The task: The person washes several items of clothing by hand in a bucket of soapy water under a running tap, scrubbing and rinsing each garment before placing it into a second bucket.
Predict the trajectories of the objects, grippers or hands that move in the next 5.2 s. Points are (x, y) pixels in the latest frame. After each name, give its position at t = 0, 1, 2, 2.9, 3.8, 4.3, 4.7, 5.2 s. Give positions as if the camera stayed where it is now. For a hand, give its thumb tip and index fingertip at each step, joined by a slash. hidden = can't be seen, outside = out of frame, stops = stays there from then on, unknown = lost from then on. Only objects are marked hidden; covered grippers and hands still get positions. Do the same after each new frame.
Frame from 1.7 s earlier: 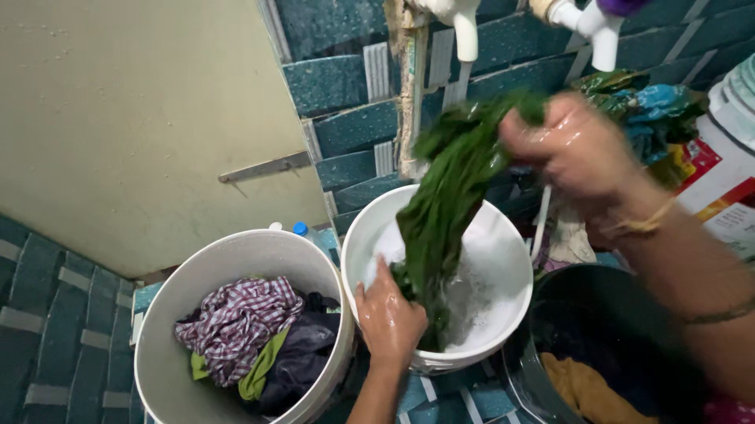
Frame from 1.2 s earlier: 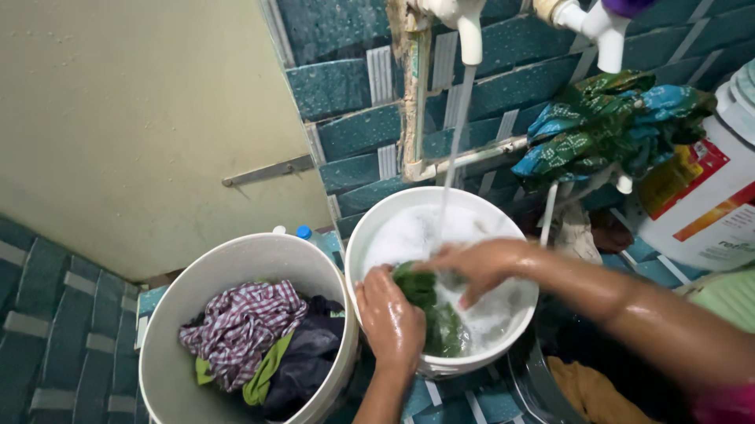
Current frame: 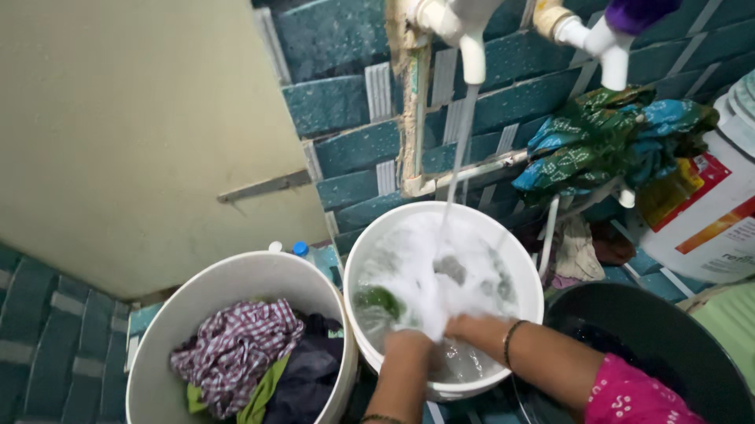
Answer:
green garment: (377, 303) (437, 257) (203, 347) (242, 407) stops
dark red garment: hidden hidden (438, 332) (470, 294) (461, 288) (457, 285) (416, 317) (428, 313)
left hand: (428, 353)/(422, 340) (423, 260)/(434, 244) (223, 302)/(196, 288) (423, 338)/(393, 291) (415, 322)/(394, 300) (410, 291)/(394, 281) (402, 321)/(403, 306) (410, 296)/(397, 297)
right hand: (450, 357)/(434, 343) (522, 206)/(488, 190) (391, 286)/(387, 268) (461, 249)/(451, 245) (426, 350)/(414, 334) (467, 229)/(461, 220) (472, 337)/(447, 319) (438, 309)/(429, 312)

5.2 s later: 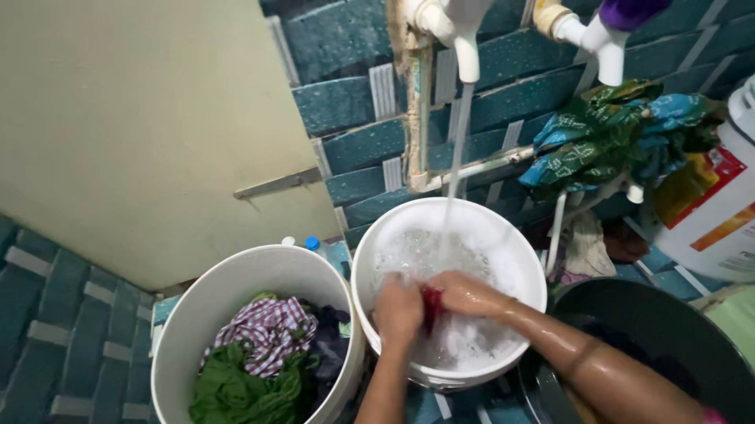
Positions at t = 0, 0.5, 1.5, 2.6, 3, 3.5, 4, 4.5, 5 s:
dark red garment: (431, 304) (445, 230) (347, 246) (248, 316) stops
mustard yellow garment: (604, 417) (604, 417) hidden (582, 392) (653, 305) (571, 359) (535, 353) (635, 314) outside
dark navy garment: hidden hidden hidden (672, 375) (672, 375) (672, 375) (672, 375) (672, 375) outside
left hand: (413, 287)/(401, 288) (407, 247)/(430, 236) (341, 248)/(331, 220) (525, 346)/(509, 315) (513, 334)/(510, 325) (521, 341)/(506, 331) (510, 350)/(498, 330) (539, 339)/(533, 298) (600, 279)/(573, 275)
right hand: (440, 300)/(432, 303) (504, 191)/(484, 172) (398, 256)/(386, 246) (571, 373)/(560, 356) (694, 290)/(685, 264) (567, 363)/(569, 318) (528, 348)/(538, 343) (654, 287)/(629, 284) outside

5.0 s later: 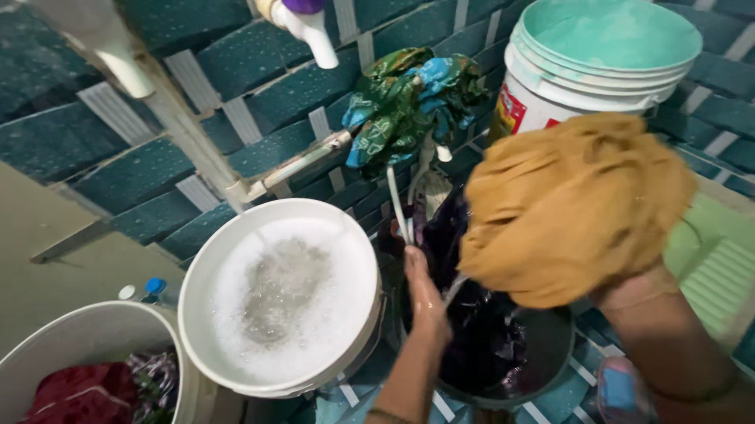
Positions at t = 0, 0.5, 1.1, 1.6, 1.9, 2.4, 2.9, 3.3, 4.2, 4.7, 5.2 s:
mustard yellow garment: (572, 210) (578, 228) (452, 205) (337, 258) (369, 262) (340, 251) (329, 263) (319, 260) (311, 270) (293, 252) (272, 259)
dark navy garment: (460, 277) (475, 211) (323, 190) (274, 281) (263, 282) (252, 268) (240, 264) hidden hidden (331, 290) (328, 291)
left hand: (420, 248)/(415, 246) (445, 196)/(477, 185) (280, 175)/(309, 163) (314, 313)/(275, 269) (320, 341)/(303, 300) (293, 322)/(291, 303) (297, 355)/(281, 298) (310, 345)/(299, 325) (204, 313)/(198, 293) (246, 309)/(230, 295) (262, 335)/(238, 299)
right hand: (606, 149)/(558, 135) (594, 168)/(553, 146) (411, 173)/(397, 144) (319, 277)/(310, 240) (328, 299)/(301, 268) (314, 293)/(292, 283) (338, 321)/(298, 281) (302, 320)/(280, 301) (248, 343)/(252, 335) (357, 246)/(338, 247) (334, 321)/(319, 309)

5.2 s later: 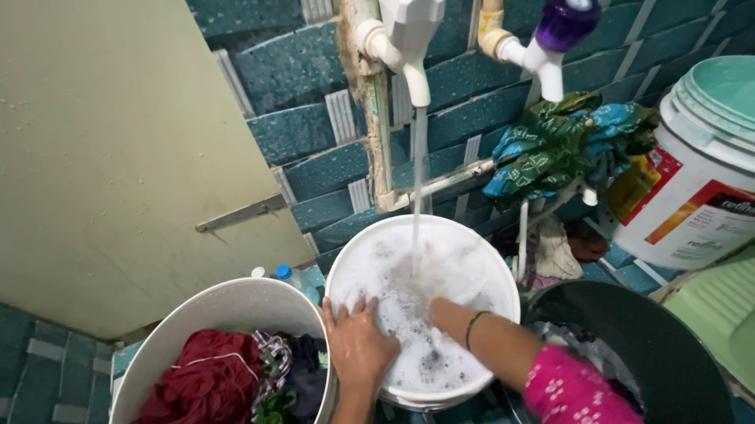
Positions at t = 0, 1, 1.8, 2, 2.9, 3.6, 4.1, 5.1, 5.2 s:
mustard yellow garment: (422, 266) (392, 274) (392, 274) (392, 274) hidden (400, 268) (410, 250) (431, 213) (424, 215)
white tap knob: (413, 14) (413, 14) (403, 0) (396, 7) (404, 4) stops
left hand: (395, 337)/(374, 298) (421, 332)/(419, 318) (418, 319)/(407, 336) (411, 317)/(402, 334) (383, 321)/(377, 314) (391, 314)/(358, 273) (419, 330)/(395, 312) (409, 195)/(404, 196) (428, 201)/(403, 207)
right hand: (436, 340)/(418, 325) (490, 176)/(470, 178) (379, 46)/(360, 3) (387, 37)/(365, 21) (389, 322)/(362, 304) (406, 238)/(400, 216) (411, 327)/(392, 306) (452, 187)/(425, 186) (442, 192)/(420, 191)

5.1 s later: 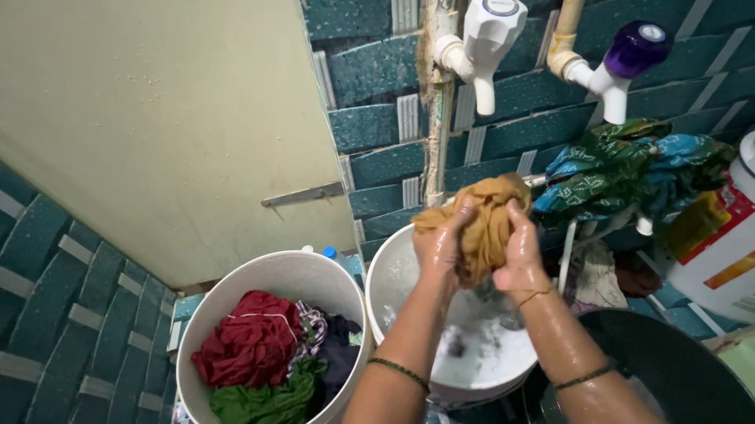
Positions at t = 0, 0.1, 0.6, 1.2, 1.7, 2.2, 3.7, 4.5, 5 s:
mustard yellow garment: (481, 224) (474, 225) (310, 289) (332, 326) stops
dark navy garment: (455, 344) (455, 344) hidden hidden (471, 233) (465, 282) (484, 236) (460, 244) (431, 262)
left hand: (465, 203)/(457, 204) (481, 211)/(454, 214) (335, 266)/(307, 252) (459, 349)/(402, 292) (464, 350)/(387, 272) (453, 349)/(400, 287) (418, 235)/(434, 227) (423, 236)/(432, 231) (417, 240)/(419, 237)
right hand: (505, 203)/(478, 198) (495, 206)/(472, 202) (420, 292)/(409, 258) (450, 353)/(437, 330) (501, 170)/(475, 161) (482, 264)/(448, 225) (549, 212)/(523, 212) (506, 226)/(475, 220) (474, 230)/(458, 226)

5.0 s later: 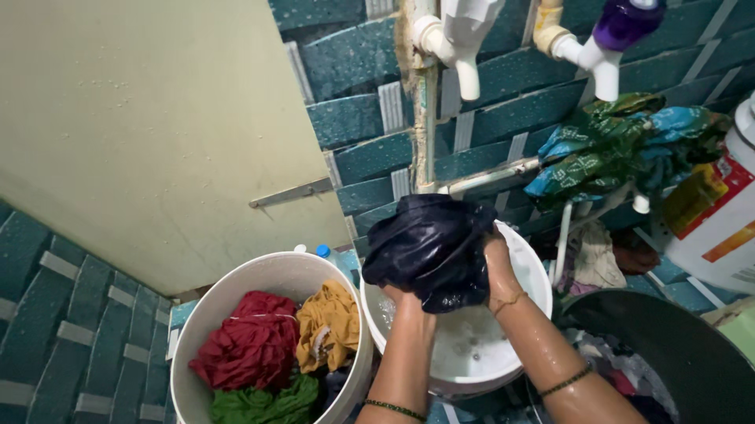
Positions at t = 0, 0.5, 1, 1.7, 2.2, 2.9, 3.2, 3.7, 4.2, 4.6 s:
dark navy garment: (429, 251) (256, 282) (263, 288) stops
dark navy garment: (624, 419) (624, 419) (624, 419) (632, 374) (635, 369) outside outside outside (715, 266) (496, 271)
light pink garment: hidden hidden (597, 356) hidden hidden (650, 353) (684, 342) (647, 334) (467, 156) (462, 313)
left hand: (414, 229)/(417, 225) (329, 242)/(300, 239) (490, 324)/(451, 292) (546, 363)/(498, 300) (543, 359)/(495, 302) (634, 394)/(601, 317) (720, 389)/(642, 327) (726, 331)/(644, 295) (558, 247)/(508, 220) (440, 298)/(425, 260)
right hand: (474, 216)/(457, 212) (561, 281)/(556, 274) outside/(572, 367) (592, 403)/(577, 345) (569, 387)/(560, 355) outside outside (730, 339)/(688, 344) (688, 206)/(645, 201) (453, 318)/(439, 278)

